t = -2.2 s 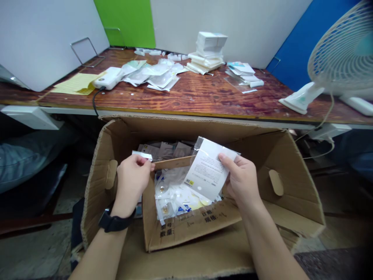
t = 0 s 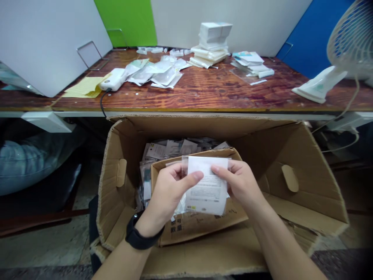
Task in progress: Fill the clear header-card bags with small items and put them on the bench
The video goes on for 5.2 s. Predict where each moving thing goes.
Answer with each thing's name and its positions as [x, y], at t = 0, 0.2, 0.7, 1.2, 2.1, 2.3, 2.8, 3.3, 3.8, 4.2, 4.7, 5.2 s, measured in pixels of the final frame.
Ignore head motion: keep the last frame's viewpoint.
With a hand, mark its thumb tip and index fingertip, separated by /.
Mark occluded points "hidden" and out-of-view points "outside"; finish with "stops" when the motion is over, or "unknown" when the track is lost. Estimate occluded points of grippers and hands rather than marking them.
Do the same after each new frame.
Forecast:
clear bag with white header card: [206, 185] [202, 186] [199, 188] hidden hidden hidden hidden hidden hidden hidden hidden hidden
clear bag with white header card: [165, 77] [165, 77] [165, 77] [165, 77] [165, 77] [164, 78] [195, 146] [200, 178] [195, 185] [195, 188] [202, 208] [195, 193]
white adhesive backing strip: hidden hidden hidden hidden hidden hidden [165, 82] [200, 138] [199, 144] [201, 148] [208, 183] [200, 171]
left hand: [199, 169]/[201, 168] [201, 172]/[199, 170] [187, 164]/[194, 163] [179, 165]/[176, 173] [195, 186]/[195, 182] unknown
right hand: [212, 167]/[208, 170] [201, 172]/[203, 173] [216, 173]/[204, 173] [229, 147]/[215, 150] [161, 96]/[161, 98] [148, 86]/[150, 86] [183, 74]/[184, 79] [211, 165]/[204, 159] [208, 167]/[207, 156] [215, 164]/[212, 163] [237, 178]/[229, 178] [223, 173]/[220, 158]

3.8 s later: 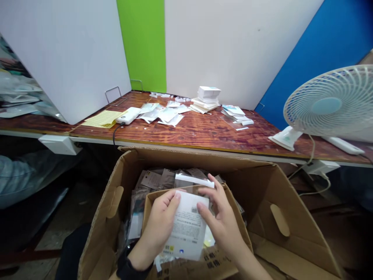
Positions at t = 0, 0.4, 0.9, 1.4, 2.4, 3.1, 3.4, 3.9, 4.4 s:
clear bag with white header card: [188, 222] [188, 225] [194, 248] [188, 230] [198, 225] [195, 214] [192, 211] [192, 211] [192, 215]
white adhesive backing strip: [194, 180] [196, 184] [200, 218] [194, 206] hidden hidden hidden hidden hidden
left hand: [182, 193]/[186, 192] [181, 196]/[184, 191] [179, 205]/[182, 213] [180, 205]/[180, 197] [197, 219]/[197, 227] [197, 209]/[199, 214] [195, 209]/[198, 217] [191, 210]/[196, 219] [190, 209]/[195, 218]
right hand: [201, 202]/[200, 191] [207, 199]/[204, 198] [225, 216]/[217, 214] [213, 210]/[211, 195] [207, 208]/[206, 211] [202, 204]/[196, 202] [199, 207]/[191, 202] [196, 206]/[190, 201] [195, 205]/[189, 202]

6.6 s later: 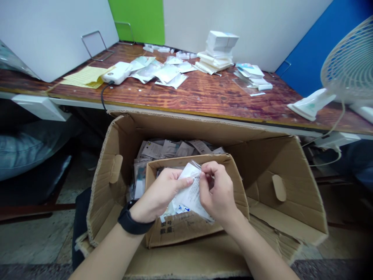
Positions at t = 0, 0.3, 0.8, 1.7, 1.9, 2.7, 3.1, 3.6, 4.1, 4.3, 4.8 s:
clear bag with white header card: [193, 191] [193, 193] [190, 192] [196, 186] [196, 187] [200, 193] [199, 195] [199, 197] [200, 201] stops
white adhesive backing strip: [195, 175] [196, 177] [194, 178] [195, 175] [195, 176] [198, 180] [198, 179] [198, 181] [199, 187] [199, 188] [197, 185]
left hand: [199, 179]/[198, 184] [198, 180]/[199, 185] [197, 182]/[197, 185] [198, 178]/[197, 184] [200, 180]/[198, 187] [201, 185]/[198, 192] [201, 186]/[197, 192] [198, 188]/[195, 194] [201, 193]/[198, 198] [200, 194]/[197, 197] [196, 187]/[194, 185]
right hand: [203, 176]/[203, 175] [204, 181]/[205, 182] [203, 186]/[201, 189] [204, 168]/[205, 173] [205, 168]/[205, 173] [205, 171]/[205, 175] [205, 170]/[205, 176] [203, 172]/[208, 172] [199, 175]/[201, 184] [200, 175]/[204, 185] [200, 175]/[204, 184]

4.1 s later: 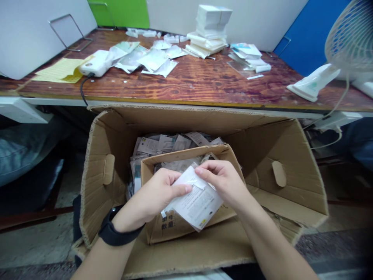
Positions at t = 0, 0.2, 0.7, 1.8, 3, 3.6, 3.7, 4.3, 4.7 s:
clear bag with white header card: [197, 198] [197, 201] [197, 200] [191, 167] [205, 168] [200, 182] [200, 183] [200, 182] [208, 179]
white adhesive backing strip: [195, 183] [196, 184] [193, 180] [180, 156] hidden hidden hidden hidden hidden
left hand: [197, 188]/[195, 194] [197, 190]/[194, 193] [191, 183]/[190, 181] [181, 170]/[184, 178] unknown
right hand: [195, 170]/[197, 178] [195, 169]/[200, 179] [195, 170]/[201, 178] [194, 165]/[192, 174] [218, 155]/[214, 157] [206, 166]/[216, 174] [205, 167]/[214, 175] [204, 165]/[206, 170] [214, 159]/[213, 161]

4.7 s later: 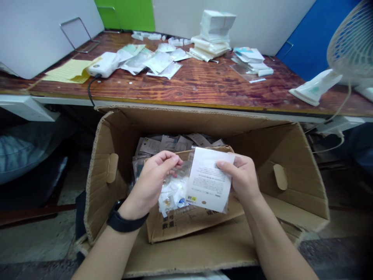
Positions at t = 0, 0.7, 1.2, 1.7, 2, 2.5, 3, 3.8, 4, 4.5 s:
clear bag with white header card: [210, 180] [207, 184] [196, 184] [188, 183] [188, 183] [185, 182] [189, 180] [193, 193] [193, 196] hidden
left hand: [180, 157]/[181, 162] [190, 168]/[190, 171] [182, 163]/[181, 170] [181, 162]/[180, 168] [183, 164]/[182, 171] [180, 163]/[175, 158] [173, 156]/[168, 150] [181, 162]/[175, 146] [176, 160]/[171, 144] [171, 160]/[166, 152]
right hand: [217, 160]/[215, 162] [213, 164]/[213, 167] [207, 165]/[204, 157] [206, 176]/[188, 163] [205, 180]/[183, 162] [202, 179]/[180, 163] [207, 160]/[205, 169] [214, 168]/[208, 180] [217, 166]/[209, 178] [216, 149]/[203, 149]

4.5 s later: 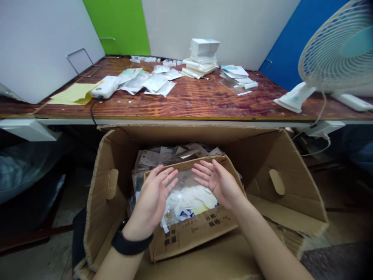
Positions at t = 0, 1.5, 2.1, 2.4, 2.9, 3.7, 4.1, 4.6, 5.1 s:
clear bag with white header card: [155, 82] [167, 99] [206, 183] [206, 182] [198, 186] [194, 193] [204, 204] [200, 192] [207, 205]
left hand: [170, 172]/[165, 165] [159, 157]/[137, 125] [203, 180]/[203, 160] [204, 186]/[203, 163] [197, 174]/[190, 161] [185, 164]/[187, 167] [180, 180]/[183, 182] [180, 176]/[178, 171] [203, 193]/[202, 197]
right hand: [212, 159]/[200, 159] [179, 76]/[182, 81] [217, 168]/[207, 164] [212, 170]/[207, 168] [212, 160]/[206, 165] [208, 168]/[202, 172] [227, 184]/[221, 186] [216, 173]/[211, 172] [207, 185]/[209, 197]

